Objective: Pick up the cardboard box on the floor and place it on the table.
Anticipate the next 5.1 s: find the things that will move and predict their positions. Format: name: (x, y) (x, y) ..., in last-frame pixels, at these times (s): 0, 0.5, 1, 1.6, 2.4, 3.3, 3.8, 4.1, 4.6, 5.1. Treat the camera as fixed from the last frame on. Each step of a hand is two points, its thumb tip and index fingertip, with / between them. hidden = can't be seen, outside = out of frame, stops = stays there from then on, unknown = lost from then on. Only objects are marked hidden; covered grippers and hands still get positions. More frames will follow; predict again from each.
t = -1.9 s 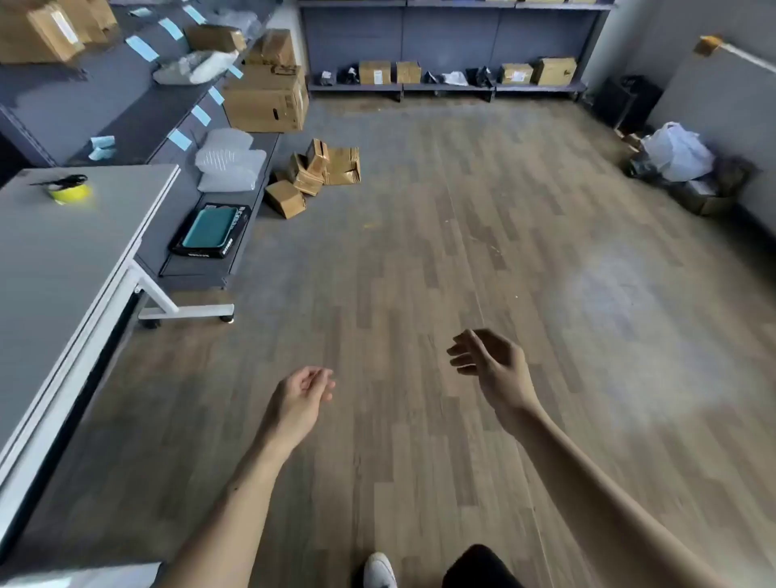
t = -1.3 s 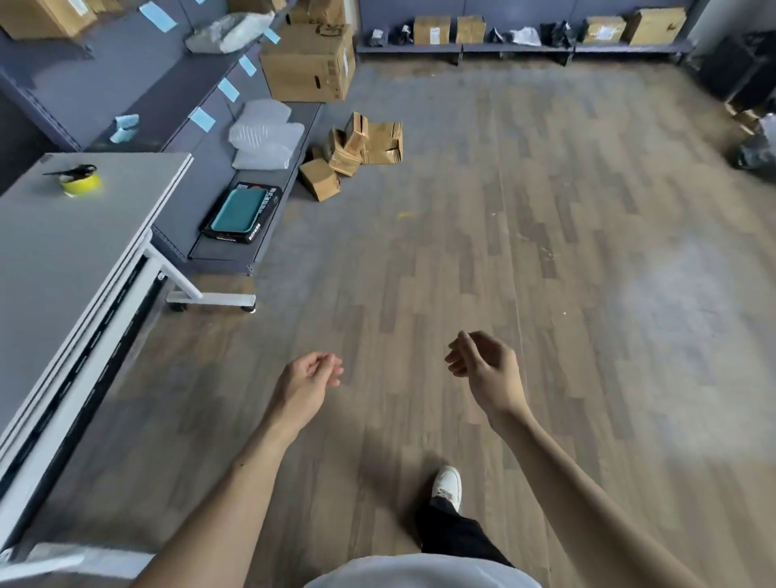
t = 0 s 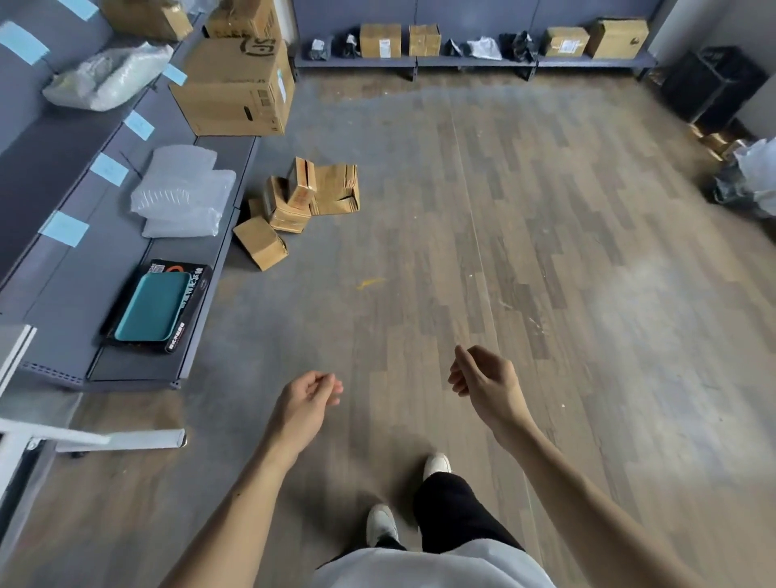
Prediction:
left hand: (329, 377)/(338, 388) (347, 244)/(356, 255) (356, 172)/(362, 179) (322, 115)/(328, 120) (296, 73)/(301, 72) (248, 46)/(253, 55) (243, 47)/(248, 56) (252, 65)/(255, 73) (269, 101)/(270, 107) (292, 159)/(288, 164)
right hand: (459, 348)/(453, 375) (457, 217)/(452, 240) (431, 164)/(430, 181) (383, 102)/(382, 117) (340, 50)/(340, 62) (288, 30)/(289, 39) (277, 34)/(278, 41) (278, 46)/(281, 54) (290, 91)/(291, 96) (298, 156)/(306, 157)

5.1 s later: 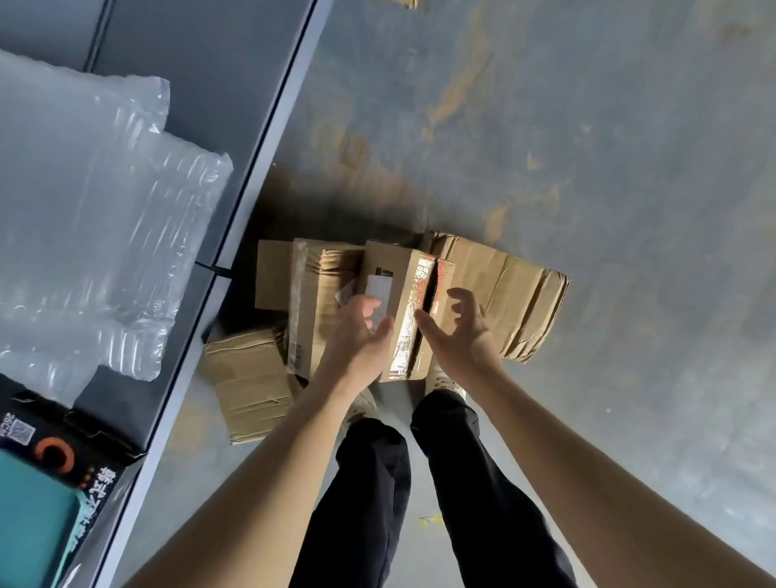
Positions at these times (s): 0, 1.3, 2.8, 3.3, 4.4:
small cardboard box with orange-printed tape: (403, 309) (386, 311) hidden hidden hidden
left hand: (392, 312)/(377, 296) (401, 302)/(337, 270) unknown
right hand: (417, 312)/(444, 289) (371, 316)/(454, 251) unknown

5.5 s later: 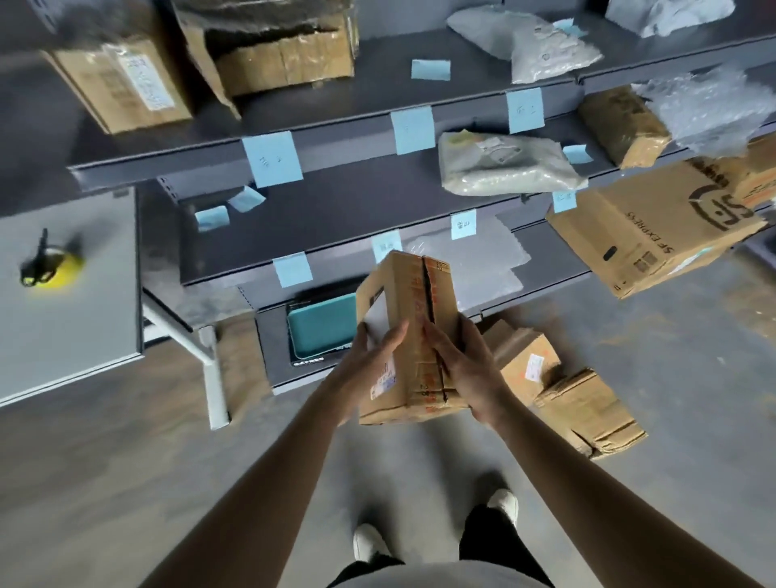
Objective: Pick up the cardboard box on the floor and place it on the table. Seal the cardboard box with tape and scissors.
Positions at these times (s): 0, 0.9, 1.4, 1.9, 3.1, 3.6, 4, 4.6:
small cardboard box with orange-printed tape: (409, 338) (111, 347) (4, 317) outside outside outside outside outside
left hand: (411, 320)/(387, 315) (74, 337)/(95, 333) outside outside outside outside outside outside
right hand: (426, 324)/(431, 314) (117, 322)/(141, 314) (2, 293)/(33, 289) outside outside outside outside outside

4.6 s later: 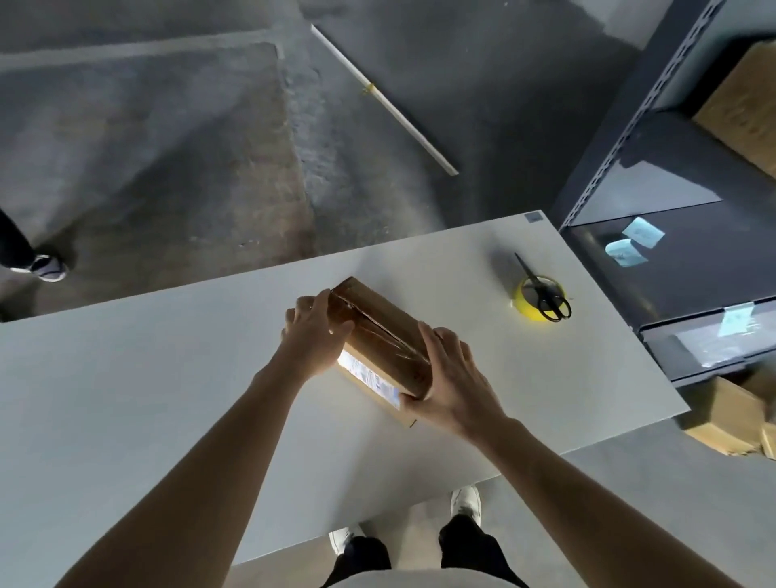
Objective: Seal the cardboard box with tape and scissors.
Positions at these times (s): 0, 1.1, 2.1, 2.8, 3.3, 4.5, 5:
small cardboard box with orange-printed tape: (380, 348) (396, 351) (397, 351) (403, 352) (407, 348) (401, 346) (401, 346)
yellow tape roll: (538, 299) (538, 299) (538, 299) (538, 299) (538, 299) (535, 294) (513, 279)
left hand: (352, 319)/(329, 289) (362, 335)/(352, 315) (359, 327)/(356, 317) (413, 361)/(395, 303) (447, 350)/(430, 292) (528, 311)/(529, 301) (505, 292)/(496, 283)
right hand: (399, 397)/(423, 320) (432, 326)/(432, 285) (437, 316)/(436, 291) (450, 310)/(444, 292) (470, 304)/(467, 296) (542, 310)/(539, 291) (547, 331)/(552, 305)

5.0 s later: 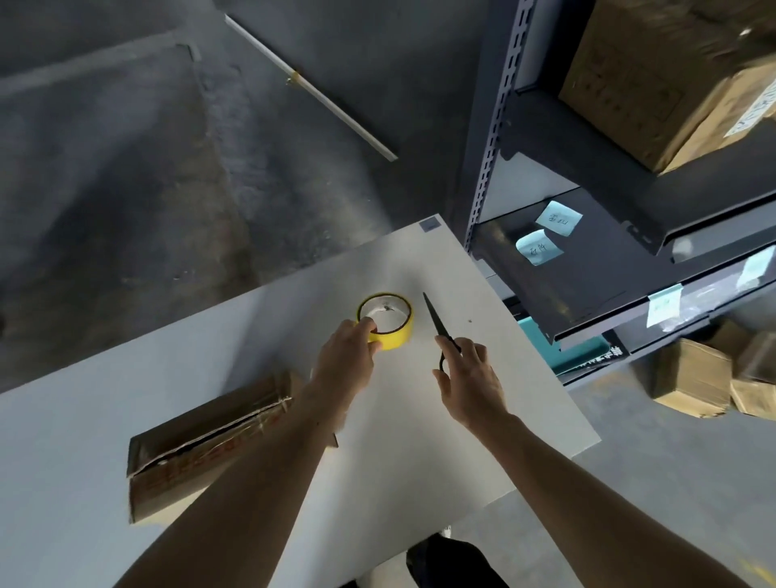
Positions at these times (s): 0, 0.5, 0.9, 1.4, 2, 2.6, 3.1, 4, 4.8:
yellow tape roll: (386, 320) (380, 337) (387, 350) (335, 361) (233, 374) (187, 398) (199, 379) (189, 426) (189, 450)
black scissors: (443, 332) (436, 357) (426, 365) (412, 377) (389, 395) stops
left hand: (376, 340)/(370, 327) (364, 351)/(366, 364) (366, 367)/(366, 376) (312, 358)/(310, 317) (187, 358)/(190, 363) (110, 383)/(117, 388) (62, 384)/(72, 389) (30, 459)/(39, 471) (68, 501)/(83, 509)
right hand: (436, 373)/(440, 339) (435, 399)/(438, 366) (423, 346)/(424, 330) (327, 361)/(342, 354) (224, 380)/(244, 387) (168, 402)/(221, 406) (164, 390)/(226, 391) (136, 411)/(198, 414) (137, 453)/(200, 438)

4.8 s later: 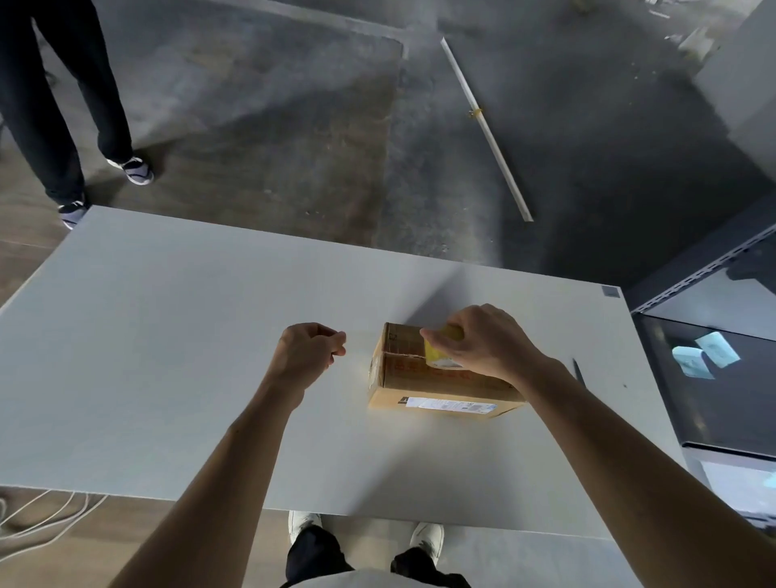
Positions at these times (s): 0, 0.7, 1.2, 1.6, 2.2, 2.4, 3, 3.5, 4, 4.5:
yellow tape roll: (445, 348) (439, 350) (441, 347) (442, 346) (445, 343) (450, 346) (464, 346) (530, 349) (545, 356) (542, 364)
left hand: (339, 331)/(345, 343) (357, 350)/(361, 365) (373, 354)/(369, 365) (377, 354)/(363, 358) (402, 316)/(400, 305) (400, 324)/(403, 316) (396, 324)/(403, 330) stops
right hand: (424, 327)/(453, 344) (421, 331)/(457, 349) (424, 332)/(454, 350) (425, 331)/(455, 348) (430, 316)/(450, 334) (444, 311)/(459, 342) (456, 309)/(483, 345) (516, 330)/(543, 347) (519, 344)/(564, 359) (514, 352)/(557, 369)

